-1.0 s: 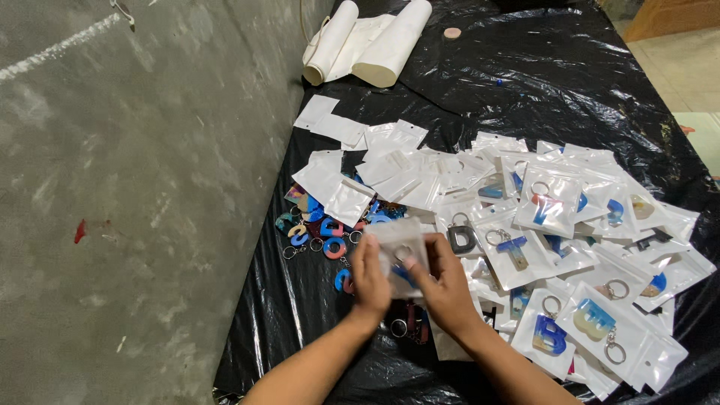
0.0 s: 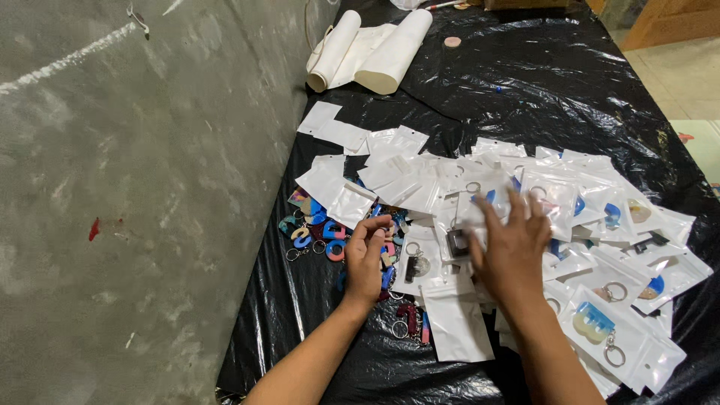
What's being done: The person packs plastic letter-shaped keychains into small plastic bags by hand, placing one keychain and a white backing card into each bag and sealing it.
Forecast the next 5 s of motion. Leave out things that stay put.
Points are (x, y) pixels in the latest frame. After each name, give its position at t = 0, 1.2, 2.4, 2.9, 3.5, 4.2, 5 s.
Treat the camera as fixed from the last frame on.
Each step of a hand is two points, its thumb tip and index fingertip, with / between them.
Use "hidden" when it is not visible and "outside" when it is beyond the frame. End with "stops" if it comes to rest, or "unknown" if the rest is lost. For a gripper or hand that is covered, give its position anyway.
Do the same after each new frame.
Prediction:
empty white plastic bag with clear front: (457, 322) (452, 276) (399, 287) (392, 283) (379, 283) (396, 281) (398, 282)
left hand: (380, 231)/(389, 218) (413, 286)/(421, 270) (409, 263)/(441, 259) (409, 259)/(428, 261) (405, 258)/(432, 255) (409, 264)/(433, 266) (404, 255)/(424, 267)
right hand: (469, 229)/(477, 199) (460, 242)/(463, 242) (418, 255)/(419, 239) (421, 255)/(421, 249) (421, 258)/(425, 255) (421, 257)/(424, 250) (422, 265)/(421, 268)

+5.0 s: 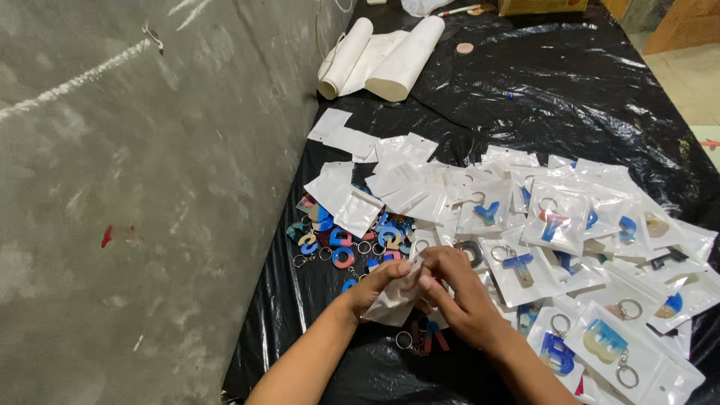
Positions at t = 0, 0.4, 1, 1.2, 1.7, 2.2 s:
empty white plastic bag with clear front: (396, 297) (399, 281) (398, 259) (371, 231) (339, 218) (334, 220)
left hand: (408, 267)/(428, 279) (410, 269)/(421, 264) (411, 280)/(415, 235) (392, 252)/(372, 207) (362, 228)/(325, 192) (363, 232)/(323, 190)
right hand: (424, 278)/(424, 281) (414, 280)/(418, 281) (418, 261)/(408, 247) (421, 264)/(422, 250) (385, 325)/(389, 309) (382, 289)/(385, 262)

